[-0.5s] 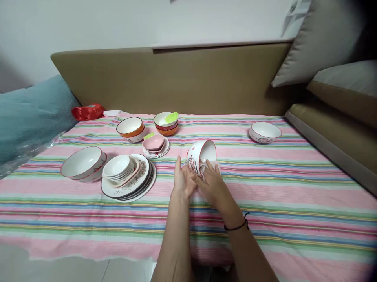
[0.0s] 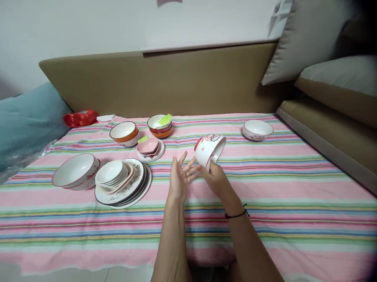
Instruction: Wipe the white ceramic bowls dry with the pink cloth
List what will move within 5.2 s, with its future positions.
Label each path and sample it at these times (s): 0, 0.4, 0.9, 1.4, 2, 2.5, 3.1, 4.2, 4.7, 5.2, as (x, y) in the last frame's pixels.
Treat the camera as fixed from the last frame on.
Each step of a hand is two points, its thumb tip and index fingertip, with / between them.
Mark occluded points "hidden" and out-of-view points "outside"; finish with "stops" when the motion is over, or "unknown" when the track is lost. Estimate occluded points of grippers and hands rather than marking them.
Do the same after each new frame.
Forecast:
white ceramic bowl with red rim and floral pattern: (210, 150) (209, 158) (201, 168) (204, 172) (203, 172) (198, 170) (197, 173) (199, 176) (196, 183) (202, 184)
pale pink cloth: (213, 160) (210, 173) (213, 174) (226, 183) (230, 168) (232, 157) (213, 154) (206, 152) (200, 157) (207, 160)
left hand: (175, 156)/(187, 152) (196, 160)/(201, 150) (184, 158)/(185, 146) (178, 156)/(194, 154) (178, 157)/(195, 151) (171, 164)/(189, 154) (179, 162)/(195, 154) (183, 159)/(203, 157) unknown
right hand: (197, 163)/(194, 159) (221, 153)/(205, 155) (204, 162)/(205, 170) (223, 153)/(212, 157) (218, 157)/(218, 167) (242, 150)/(233, 155) (218, 151)/(208, 156) (211, 153)/(203, 159) (207, 156)/(197, 162) (213, 157)/(202, 164)

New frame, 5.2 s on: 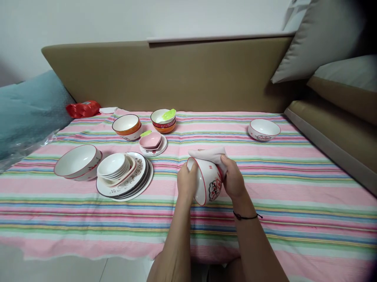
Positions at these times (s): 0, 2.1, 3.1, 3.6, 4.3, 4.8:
white ceramic bowl with red rim and floral pattern: (204, 181) (205, 185) (199, 170) (211, 185) (207, 179) (194, 168)
pale pink cloth: (212, 157) (202, 162) (207, 159) (210, 164) (218, 160) (199, 158)
left hand: (197, 163)/(197, 166) (192, 166)/(188, 165) (193, 159)/(193, 159) (200, 166)/(194, 167) (191, 172)/(192, 176) (188, 167)/(185, 156)
right hand: (218, 154)/(206, 161) (212, 163)/(199, 158) (212, 169)/(198, 158) (218, 162)/(205, 162) (225, 157)/(212, 159) (204, 165)/(200, 154)

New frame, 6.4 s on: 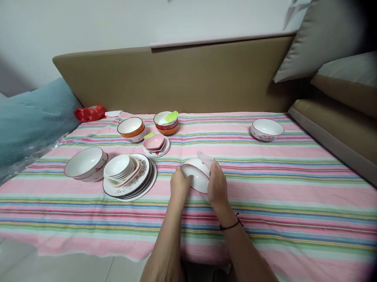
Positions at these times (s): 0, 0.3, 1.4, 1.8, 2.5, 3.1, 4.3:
white ceramic bowl with red rim and floral pattern: (196, 175) (200, 173) (203, 168) (197, 171) (199, 170) stops
left hand: (186, 173)/(185, 164) (190, 166)/(192, 157) (189, 166)/(195, 156) (185, 170)/(185, 161) (183, 166)/(186, 159) (184, 166)/(187, 161) (187, 167)/(194, 158)
right hand: (215, 163)/(203, 155) (219, 163)/(209, 155) (220, 154)/(206, 150) (216, 157)/(205, 151) stops

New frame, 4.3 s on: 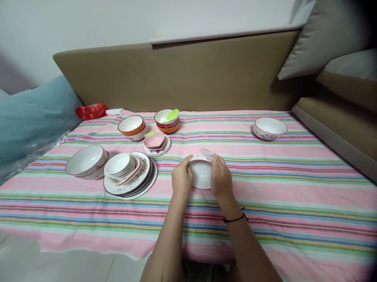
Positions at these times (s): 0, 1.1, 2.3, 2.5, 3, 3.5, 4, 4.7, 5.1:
white ceramic bowl with red rim and floral pattern: (201, 172) (195, 161) (193, 163) (195, 165) (191, 163) (194, 164) (191, 162) (190, 161) (194, 164)
pale pink cloth: (209, 154) (215, 155) (215, 168) (214, 170) (212, 166) (216, 160) (214, 158) (212, 157) (219, 158)
left hand: (187, 166)/(194, 157) (183, 161)/(183, 148) (181, 162)/(182, 150) (183, 162)/(184, 150) (180, 162)/(179, 149) (183, 162)/(182, 149) (179, 158)/(178, 149) (181, 158)/(181, 157) (182, 160)/(182, 153)
right hand: (215, 158)/(205, 151) (212, 159)/(212, 145) (203, 164)/(208, 148) (202, 166)/(208, 148) (207, 167)/(206, 147) (208, 164)/(209, 147) (209, 161)/(208, 146) (209, 168)/(207, 147) (210, 168)/(209, 147)

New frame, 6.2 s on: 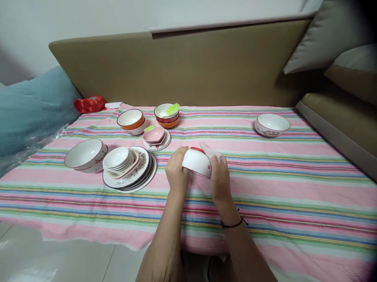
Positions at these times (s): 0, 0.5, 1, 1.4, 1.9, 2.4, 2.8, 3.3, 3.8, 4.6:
white ceramic bowl with red rim and floral pattern: (197, 162) (195, 157) (197, 152) (204, 160) (198, 162) (202, 158) (197, 156) (197, 164) (195, 155) (189, 156)
pale pink cloth: (211, 156) (220, 156) (226, 156) (218, 154) (210, 156) (225, 158) (217, 164) (216, 155) (217, 159) (197, 154)
left hand: (184, 161)/(190, 147) (185, 157)/(184, 151) (202, 156)/(199, 152) (191, 161)/(199, 147) (189, 159)/(181, 147) (193, 157)/(191, 146) (180, 151)/(180, 145) (187, 156)/(191, 147) (184, 148)/(182, 144) (186, 151)/(194, 154)
right hand: (215, 156)/(208, 148) (220, 157)/(216, 144) (206, 157)/(213, 147) (221, 164)/(215, 144) (207, 163)/(204, 147) (214, 158)/(212, 148) (205, 158)/(207, 153) (210, 155)/(209, 148) (206, 159)/(207, 150) (192, 169)/(198, 147)

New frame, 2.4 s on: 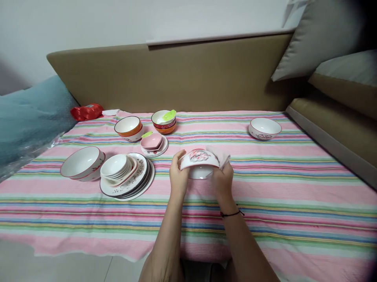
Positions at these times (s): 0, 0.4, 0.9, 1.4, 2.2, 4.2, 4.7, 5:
white ceramic bowl with red rim and floral pattern: (199, 163) (195, 161) (195, 169) (192, 160) (187, 161) hidden (177, 168) (177, 168)
pale pink cloth: (221, 162) (214, 168) (213, 160) (214, 164) (194, 160) (190, 169) (202, 164) (205, 165)
left hand: (191, 162)/(188, 152) (178, 156)/(178, 150) (185, 161)/(189, 153) (181, 153)/(179, 150) (184, 156)/(192, 159) unknown
right hand: (211, 162)/(209, 153) (203, 163)/(204, 158) (207, 160)/(206, 153) (204, 163)/(204, 155) (190, 175)/(195, 152) (194, 185)/(180, 170) (205, 169)/(197, 155) (210, 165)/(198, 154)

